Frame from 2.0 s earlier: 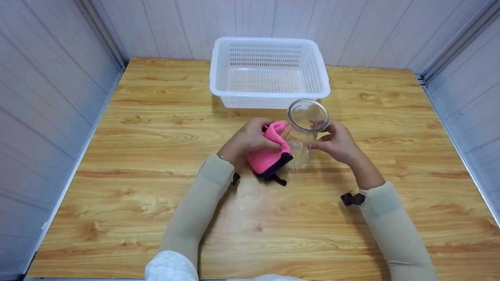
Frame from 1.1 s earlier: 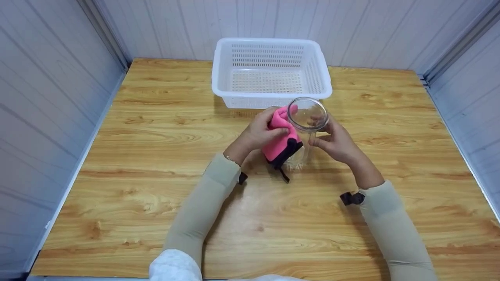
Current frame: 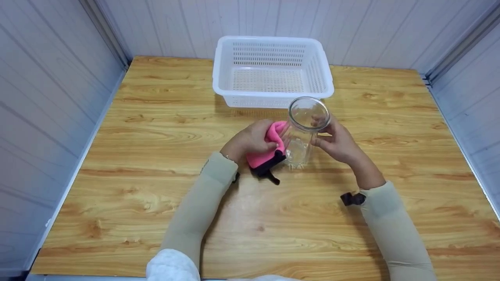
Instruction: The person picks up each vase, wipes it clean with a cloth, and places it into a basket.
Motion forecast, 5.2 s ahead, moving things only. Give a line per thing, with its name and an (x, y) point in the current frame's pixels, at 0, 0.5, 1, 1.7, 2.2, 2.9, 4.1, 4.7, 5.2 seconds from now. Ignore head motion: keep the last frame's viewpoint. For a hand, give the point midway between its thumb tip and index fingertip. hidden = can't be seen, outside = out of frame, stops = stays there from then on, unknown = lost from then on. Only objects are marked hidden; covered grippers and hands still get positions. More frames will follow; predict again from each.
pink cloth with black trim: (268, 151) (268, 152) (270, 150) (287, 140) (285, 142) (273, 153) (278, 132) (276, 141) (268, 149)
left hand: (276, 139) (276, 137) (279, 135) (290, 119) (290, 126) (279, 137) (282, 114) (284, 124) (277, 135)

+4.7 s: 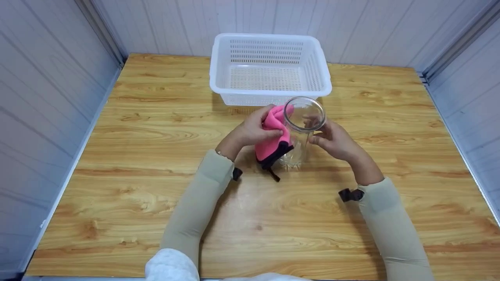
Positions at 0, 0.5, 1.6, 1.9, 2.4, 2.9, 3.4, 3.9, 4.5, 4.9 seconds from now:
pink cloth with black trim: (273, 140) (266, 147) (270, 143) (275, 136) (276, 137) (271, 143) (267, 147) (267, 145) (276, 129) (279, 130)
left hand: (281, 122) (274, 133) (280, 124) (284, 118) (286, 115) (282, 125) (276, 130) (270, 131) (278, 111) (284, 113)

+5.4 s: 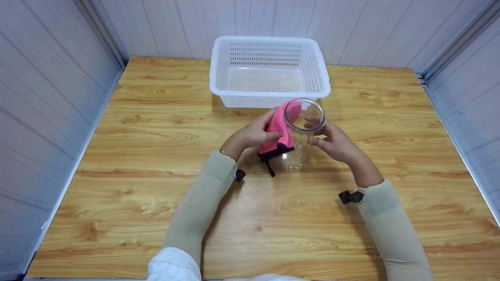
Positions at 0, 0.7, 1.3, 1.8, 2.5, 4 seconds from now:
pink cloth with black trim: (278, 134) (271, 143) (268, 145) (272, 145) (277, 136) (267, 152)
left hand: (283, 119) (276, 131) (276, 127) (279, 127) (285, 119) (278, 138)

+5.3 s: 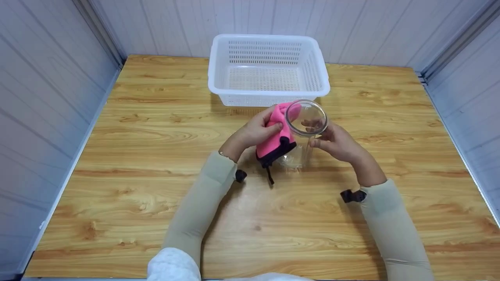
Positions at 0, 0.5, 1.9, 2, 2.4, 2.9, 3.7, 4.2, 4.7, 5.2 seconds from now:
pink cloth with black trim: (276, 137) (272, 141) (264, 150) (265, 150) (265, 149) (272, 139) (271, 140) (265, 145) (263, 145) (272, 140)
left hand: (284, 115) (280, 123) (272, 133) (272, 133) (274, 131) (279, 119) (282, 121) (276, 127) (276, 128) (281, 120)

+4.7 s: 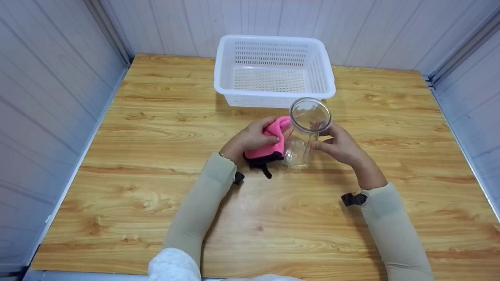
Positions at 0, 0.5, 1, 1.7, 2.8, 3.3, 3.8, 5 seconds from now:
pink cloth with black trim: (266, 146) (276, 141) (280, 138) (277, 144) (270, 150) (273, 145) (282, 141) (272, 149)
left hand: (280, 129) (285, 122) (288, 118) (285, 126) (278, 134) (281, 124) (289, 120) (279, 134)

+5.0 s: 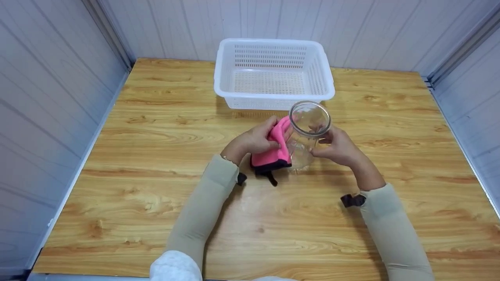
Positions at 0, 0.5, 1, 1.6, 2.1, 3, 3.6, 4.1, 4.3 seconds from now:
pink cloth with black trim: (272, 151) (269, 152) (267, 152) (281, 142) (279, 145) (268, 155) (273, 153) (281, 144) (284, 141)
left hand: (279, 135) (274, 138) (278, 137) (287, 123) (286, 127) (276, 142) (279, 135) (287, 122) (290, 120)

